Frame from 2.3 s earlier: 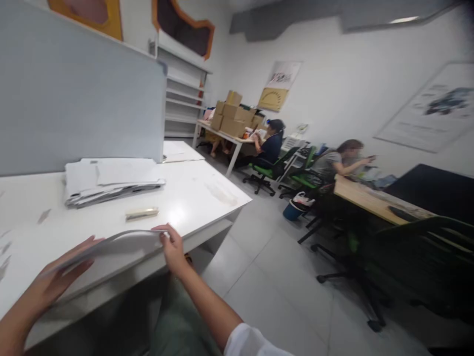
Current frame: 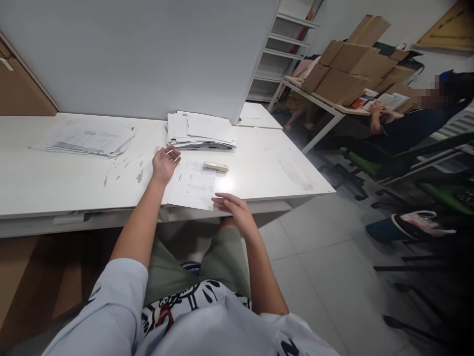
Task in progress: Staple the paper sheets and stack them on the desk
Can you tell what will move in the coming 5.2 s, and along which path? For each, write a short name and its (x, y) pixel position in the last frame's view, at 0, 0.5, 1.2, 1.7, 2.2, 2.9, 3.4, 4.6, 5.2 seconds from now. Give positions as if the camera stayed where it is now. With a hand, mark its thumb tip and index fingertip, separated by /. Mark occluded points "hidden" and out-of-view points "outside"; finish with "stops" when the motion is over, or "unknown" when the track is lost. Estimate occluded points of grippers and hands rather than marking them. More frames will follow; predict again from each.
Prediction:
white sheets with sparse print: (193, 186) (193, 189) (194, 188) (192, 205) (281, 68) (202, 137) (207, 128) stops
white sheets with oval stamp: (90, 137) (90, 137) (90, 137) (90, 137) (90, 137) (90, 137) (96, 146) (216, 199) (212, 167)
left hand: (164, 147)/(171, 148) (167, 148)/(175, 149) (171, 151)/(176, 151) (172, 155)/(171, 151) (169, 156)/(170, 153) (172, 158)/(173, 158) (169, 158)/(169, 158) (180, 150)/(192, 152) (189, 164)/(187, 165)
right hand: (224, 200)/(216, 197) (216, 175)/(207, 168) (220, 183)/(204, 182) (214, 216)/(201, 212) (251, 113)/(246, 100) (179, 142)/(174, 136) (114, 158)/(118, 156) (244, 199)/(245, 185) (245, 164)/(244, 148)

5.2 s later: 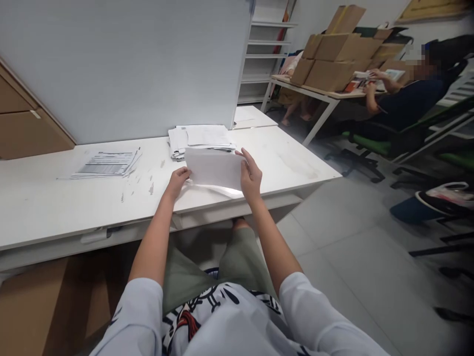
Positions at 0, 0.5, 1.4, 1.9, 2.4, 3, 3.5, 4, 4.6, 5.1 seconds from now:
white sheets with oval stamp: (213, 170) (210, 168) (203, 192) (197, 194) (207, 189) (205, 189) (206, 189) (207, 191) (169, 115) (217, 116)
left hand: (193, 171)/(191, 172) (189, 174)/(188, 168) (182, 179)/(187, 175) (180, 180)/(186, 177) (182, 177)/(185, 173) (195, 184)/(198, 176) (197, 185)/(200, 176) (206, 212)/(209, 192) (140, 151)/(136, 145) (200, 130)/(193, 129)
right hand: (243, 162)/(239, 148) (229, 184)/(231, 178) (209, 211)/(210, 214) (195, 221)/(195, 228) (204, 212)/(203, 214) (199, 209)/(197, 223) (228, 174)/(218, 171) (223, 176)/(216, 176) (225, 183)/(228, 165) (225, 178)/(230, 165)

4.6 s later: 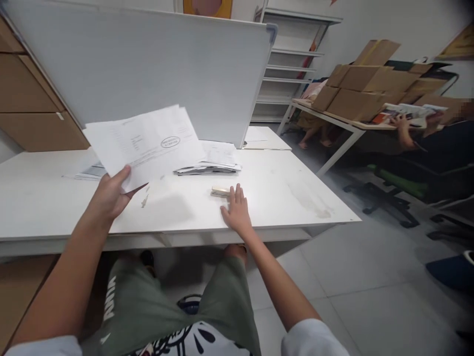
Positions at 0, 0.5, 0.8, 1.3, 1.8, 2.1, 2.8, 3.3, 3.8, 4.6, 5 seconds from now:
white sheets with oval stamp: (144, 145) (217, 142) (211, 146) (210, 156) stops
sheets with printed table form: (92, 171) (92, 171) (92, 171) (112, 172) (102, 174) (103, 176) (98, 176) (109, 178) (125, 181) (186, 226) (190, 231)
left hand: (134, 167)/(132, 159) (208, 146)/(202, 144) (197, 143)/(188, 136) (132, 179)/(120, 178) (110, 180)/(114, 182) (116, 185)/(115, 184) (125, 185)/(117, 182) unknown
right hand: (224, 205)/(231, 187) (225, 201)/(233, 187) (227, 202)/(234, 188) (229, 207)/(235, 193) (230, 208)/(234, 194) (230, 208)/(235, 194) (230, 208)/(235, 196) (231, 206)/(236, 193) (228, 202)/(232, 189) (213, 247)/(214, 242) (223, 241)/(220, 233)

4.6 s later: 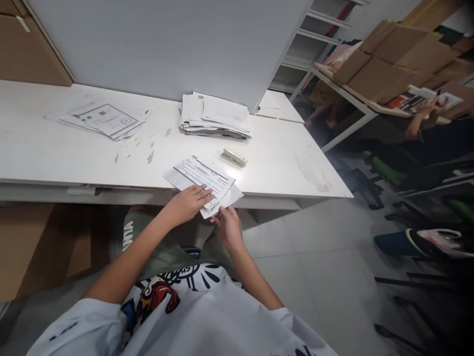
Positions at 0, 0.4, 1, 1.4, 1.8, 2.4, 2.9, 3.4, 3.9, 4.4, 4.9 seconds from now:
cream stapler: (234, 157) (234, 157) (234, 157) (234, 157) (234, 157) (234, 157) (234, 157) (231, 158) (232, 161) (229, 162) (225, 163)
sheets with printed table form: (202, 181) (206, 186) (206, 186) (208, 187) (208, 187) (206, 186) (199, 179) (194, 163) (196, 165) stops
left hand: (199, 203)/(213, 197) (208, 216)/(220, 205) (211, 216)/(223, 205) (210, 219)/(222, 205) (207, 216)/(221, 203) (205, 210)/(219, 199) (202, 200)/(215, 188) (203, 180)/(210, 167) (211, 183)/(215, 171) (219, 186)/(218, 173) (219, 186)/(219, 173)
right hand: (220, 205)/(220, 202) (230, 201)/(226, 194) (228, 203)/(223, 195) (224, 205)/(223, 195) (223, 207)/(223, 195) (221, 206)/(221, 193) (246, 184)/(248, 176) (233, 166)/(228, 154) (233, 165)/(228, 161) (231, 165)/(225, 162) (231, 166)/(224, 164)

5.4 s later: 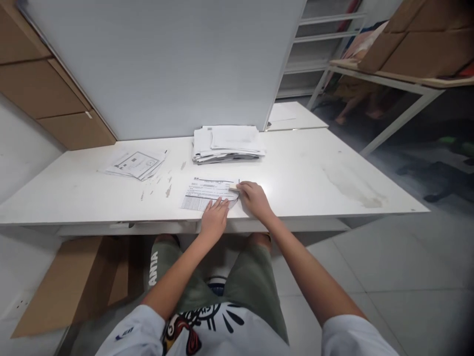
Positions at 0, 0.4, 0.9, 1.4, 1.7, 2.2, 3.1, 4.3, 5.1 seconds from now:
sheets with printed table form: (211, 194) (198, 125) (232, 136) (235, 140) stops
sheets with bordered certificate print: (136, 163) (136, 163) (136, 163) (132, 170) (121, 171) (126, 168) (124, 166) (174, 193) (197, 190)
left hand: (226, 210)/(231, 205) (186, 131)/(187, 130) (254, 144)/(255, 140) (146, 180)/(137, 171) (117, 179)/(118, 180) (130, 180)/(131, 177) (131, 176)/(130, 174) (191, 211)/(196, 206) (207, 225)/(210, 203)
right hand: (243, 191)/(235, 188) (240, 186)/(237, 179) (243, 189)/(238, 176) (243, 193)/(241, 182) stops

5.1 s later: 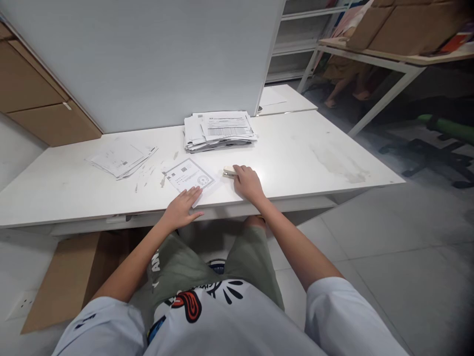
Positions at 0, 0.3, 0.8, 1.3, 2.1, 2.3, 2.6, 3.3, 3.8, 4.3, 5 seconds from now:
sheets with bordered certificate print: (190, 178) (196, 182) (197, 183) (195, 184) (204, 183) (192, 191) (179, 127) (222, 125) (226, 130) stops
left hand: (203, 212)/(204, 191) (200, 208)/(208, 199) (194, 208)/(205, 197) (210, 202)/(212, 191) (223, 197)/(229, 187) (208, 200)/(217, 189) (182, 137)/(185, 120) (254, 133)/(247, 124) (145, 160)/(136, 152) (112, 171)/(112, 171) (131, 172)/(121, 170)

